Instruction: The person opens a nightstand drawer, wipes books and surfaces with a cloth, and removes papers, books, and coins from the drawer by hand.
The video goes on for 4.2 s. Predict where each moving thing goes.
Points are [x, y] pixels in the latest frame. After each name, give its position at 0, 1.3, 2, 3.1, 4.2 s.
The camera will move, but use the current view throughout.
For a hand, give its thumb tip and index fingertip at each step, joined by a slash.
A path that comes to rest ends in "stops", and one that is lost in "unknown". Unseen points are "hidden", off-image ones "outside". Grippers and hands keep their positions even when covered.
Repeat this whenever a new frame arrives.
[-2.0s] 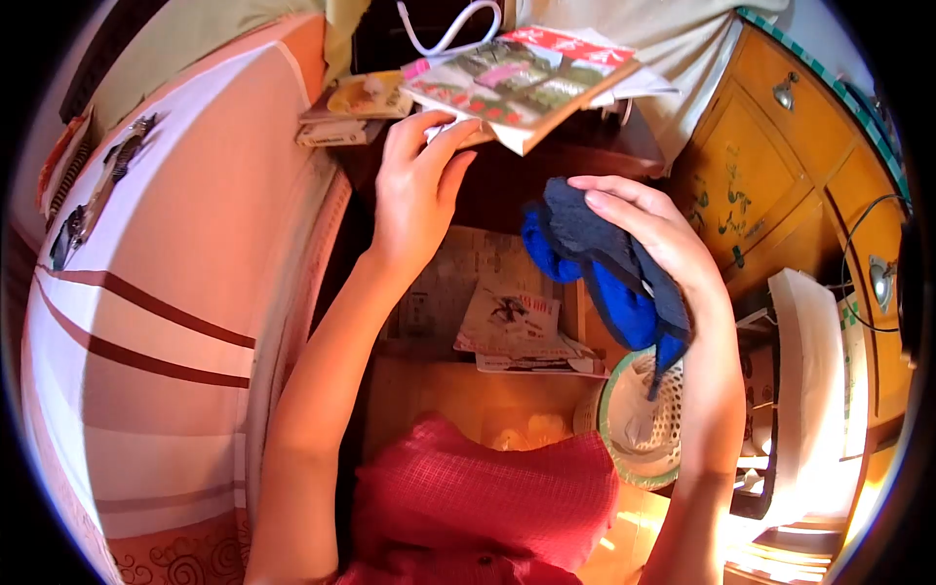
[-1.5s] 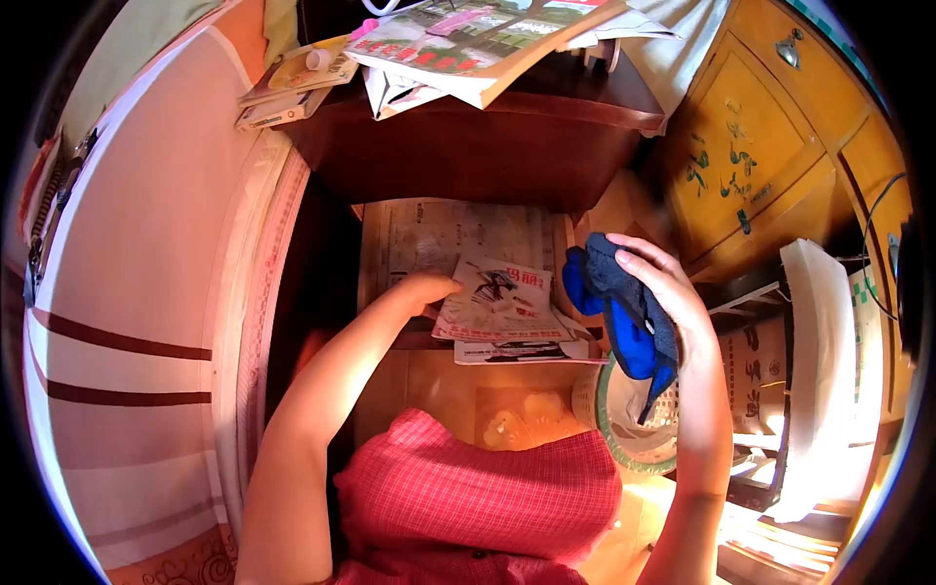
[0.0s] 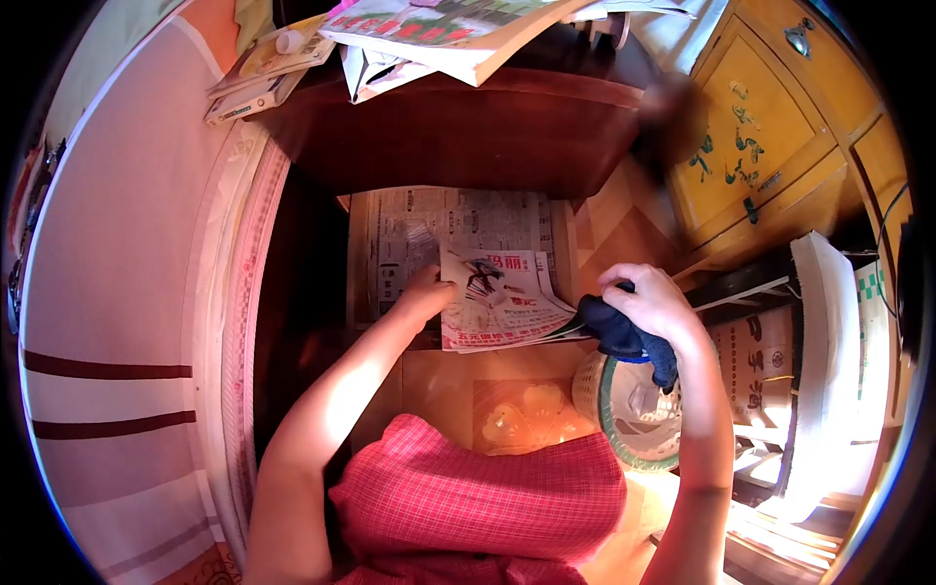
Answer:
blue and grey cloth: [626, 335] [630, 294] [584, 302] [649, 362] [613, 255]
pink and white magazines: [500, 298] [485, 312] [470, 311] [526, 308] outside
left hand: [454, 290]/[456, 279] [446, 354]/[457, 318] [432, 350]/[445, 312] [460, 329]/[473, 271] [396, 28]/outside
right hand: [611, 290]/[611, 281] [643, 296]/[634, 256] [588, 299]/[567, 285] [658, 286]/[631, 273] [616, 174]/[596, 170]

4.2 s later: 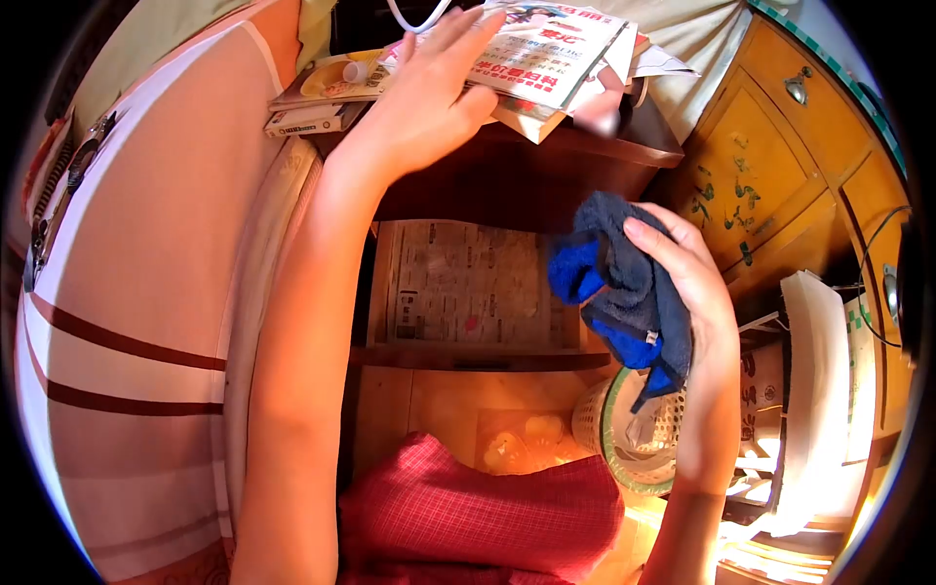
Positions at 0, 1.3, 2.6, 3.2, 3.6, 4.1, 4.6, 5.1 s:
blue and grey cloth: [623, 288] [632, 313] [736, 404] [605, 413] [623, 431] [650, 470] [612, 446] [600, 391]
pink and white magazines: [544, 51] [509, 77] stops
small clear plastic box: [440, 268] [481, 264] [641, 375] hidden hidden hidden hidden hidden
small pink cap: [474, 323] [474, 323] [474, 323] [474, 323] [474, 323] [474, 323] [514, 289] [622, 191]
left hand: [460, 80]/[497, 32] [492, 278]/[483, 267] [651, 392]/[657, 380] [526, 309]/[532, 298] [531, 313]/[534, 306] [642, 398]/[660, 394] [472, 326]/[474, 323] [598, 193]/[594, 202]
right hand: [629, 222]/[613, 218] [680, 255]/[641, 230] [789, 377]/[784, 363] [629, 374]/[628, 361] [668, 395]/[663, 385] [700, 442]/[696, 429] [661, 417]/[656, 402] [643, 343]/[639, 334]

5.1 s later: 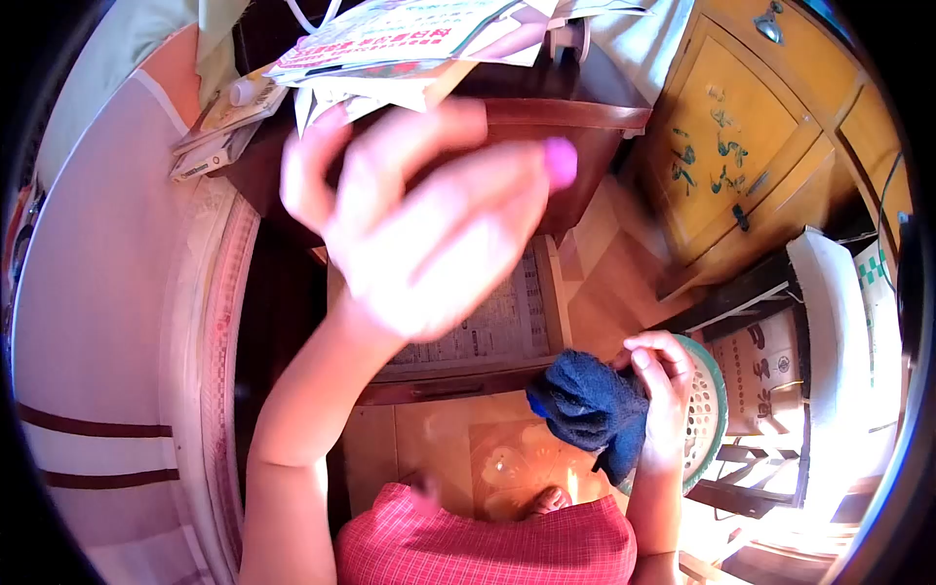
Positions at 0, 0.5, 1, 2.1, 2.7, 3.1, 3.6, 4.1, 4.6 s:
blue and grey cloth: [589, 407] [618, 344] [670, 83] [577, 67] stops
small pink cap: [559, 162] [522, 94] [499, 58] hidden hidden hidden hidden hidden hidden
left hand: [528, 173]/[519, 188] [484, 73]/[470, 65] [455, 67]/[451, 56] [339, 322]/[335, 314] [364, 309]/[376, 301] [325, 315]/[341, 298] [341, 319]/[355, 310] [347, 315]/[356, 309] [344, 315]/[363, 297]
right hand: [631, 353]/[626, 342] [679, 275]/[666, 267] outside/[718, 2] [468, 241]/[474, 226] [475, 223]/[493, 201] [458, 224]/[473, 197] [386, 307]/[381, 300] [470, 241]/[466, 221] [463, 244]/[467, 226]

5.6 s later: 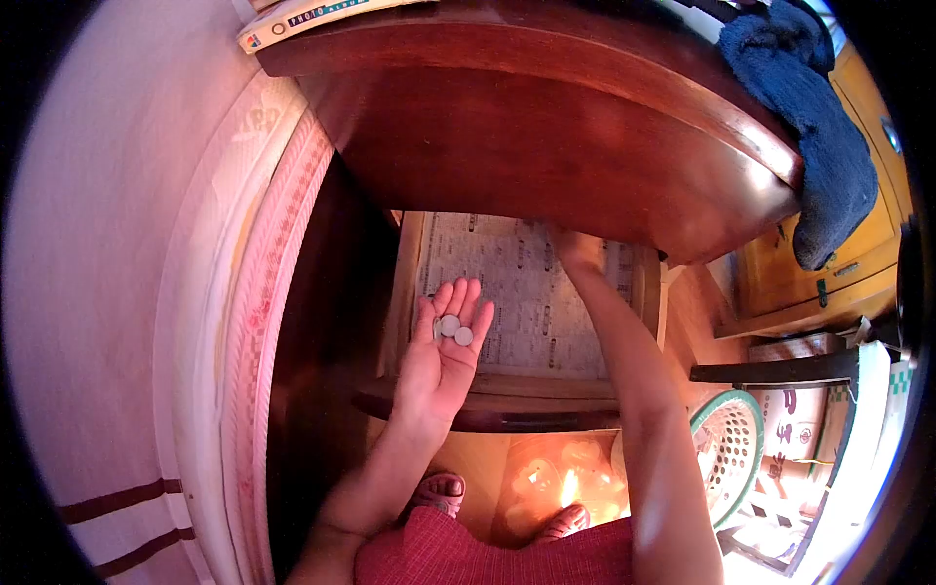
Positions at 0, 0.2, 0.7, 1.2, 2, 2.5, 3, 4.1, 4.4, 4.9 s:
right hand: [549, 210]/[567, 192] [547, 205]/[571, 181] [508, 246]/[507, 234] [552, 218]/[557, 219] [542, 194]/[574, 182] [537, 201]/[567, 182] [516, 216]/[535, 190] [541, 240]/[550, 231] [533, 234]/[545, 220] [547, 251]/[545, 253]

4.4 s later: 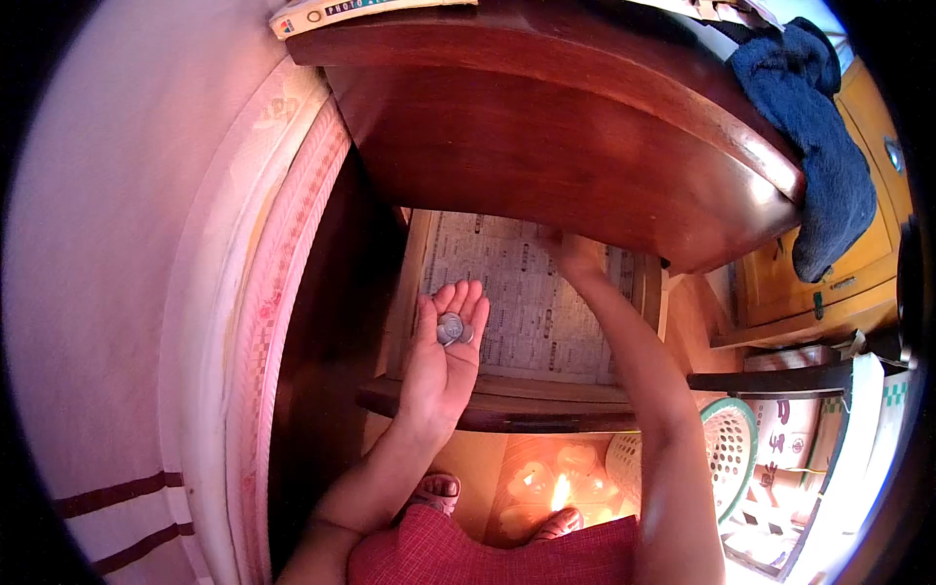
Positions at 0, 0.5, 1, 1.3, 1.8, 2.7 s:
handful of silver coins: [453, 329] [455, 335] [457, 336] [456, 337] [519, 358] [827, 482]
left hand: [420, 298]/[449, 294] [417, 299]/[450, 293] [421, 297]/[452, 295] [420, 296]/[451, 293] [465, 292]/[526, 291] unknown
right hand: [538, 239]/[551, 225] [553, 255]/[551, 257] [598, 222]/[617, 206] [562, 276]/[560, 264] [639, 311]/[598, 267] [862, 442]/[866, 442]

